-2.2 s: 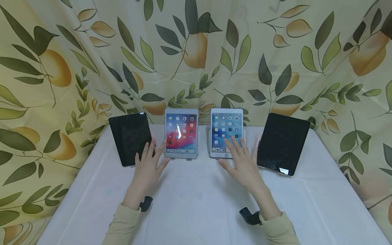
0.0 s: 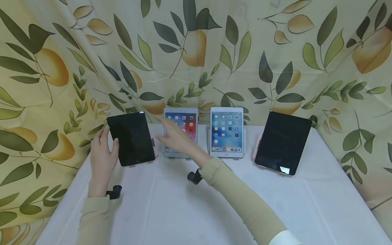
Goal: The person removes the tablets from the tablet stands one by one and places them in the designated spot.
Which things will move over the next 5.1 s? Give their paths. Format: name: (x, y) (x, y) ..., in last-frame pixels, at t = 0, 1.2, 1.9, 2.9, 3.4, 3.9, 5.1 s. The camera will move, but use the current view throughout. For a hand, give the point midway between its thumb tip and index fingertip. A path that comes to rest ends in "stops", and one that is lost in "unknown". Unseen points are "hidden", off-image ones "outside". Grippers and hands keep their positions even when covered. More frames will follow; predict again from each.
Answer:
black tablet: (132, 139) (131, 139) (132, 139) (129, 141) (128, 143) (131, 151) (137, 178)
left hand: (120, 133) (115, 123) (115, 122) (112, 126) (110, 128) (111, 136) (118, 155)
right hand: (162, 126) (151, 118) (151, 118) (150, 119) (151, 123) (155, 129) (160, 148)

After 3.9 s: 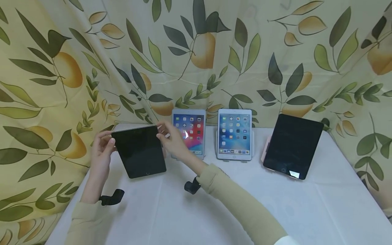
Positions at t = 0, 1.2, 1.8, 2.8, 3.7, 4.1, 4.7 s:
black tablet: (140, 151) (145, 178) (149, 187) (152, 193) stops
left hand: (121, 136) (128, 154) (134, 160) (140, 170) (140, 176) stops
right hand: (163, 130) (168, 149) (172, 155) (175, 162) (175, 162) (174, 163) (175, 167)

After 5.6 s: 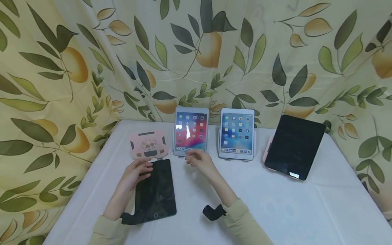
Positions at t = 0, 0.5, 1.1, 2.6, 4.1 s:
left hand: (155, 161) (161, 154) (169, 145) (179, 115) (182, 113)
right hand: (194, 156) (201, 151) (212, 142) (215, 116) (215, 114)

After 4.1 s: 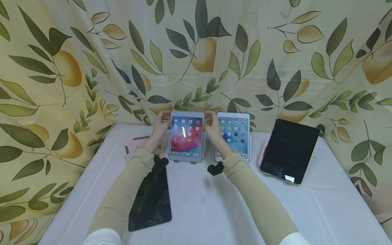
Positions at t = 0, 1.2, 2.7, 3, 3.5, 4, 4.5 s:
white tablet with red wallpaper: (187, 136) (186, 136) (185, 150) (186, 156) (188, 169) (190, 181) (192, 187)
left hand: (178, 116) (177, 117) (171, 129) (172, 135) (173, 147) (176, 155) (179, 161)
right hand: (211, 118) (212, 118) (213, 128) (214, 133) (216, 142) (216, 152) (218, 158)

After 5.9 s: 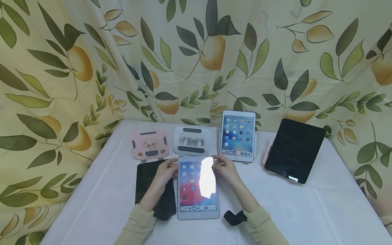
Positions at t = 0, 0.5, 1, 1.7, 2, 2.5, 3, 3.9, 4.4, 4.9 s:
left hand: (185, 162) (185, 163) (186, 164) (190, 167) (189, 168) (192, 170) (203, 167) (220, 148) (224, 138) (226, 124)
right hand: (220, 161) (220, 162) (221, 161) (223, 162) (223, 164) (228, 165) (233, 162) (252, 150) (257, 139) (259, 127)

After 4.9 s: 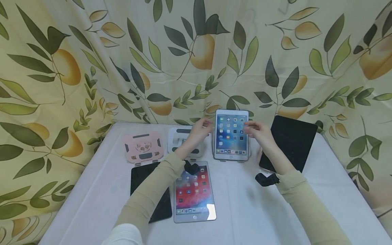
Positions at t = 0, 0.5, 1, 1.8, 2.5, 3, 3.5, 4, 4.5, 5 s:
white tablet with blue wallpaper: (232, 135) (232, 135) (232, 135) (232, 134) (233, 135) (234, 135) (238, 137) (238, 144) (240, 156) (241, 172)
left hand: (219, 124) (219, 115) (221, 115) (222, 116) (223, 117) (224, 118) (226, 120) (226, 127) (226, 137) (227, 150)
right hand: (252, 125) (256, 115) (258, 115) (256, 117) (258, 117) (261, 117) (265, 118) (269, 125) (271, 136) (271, 150)

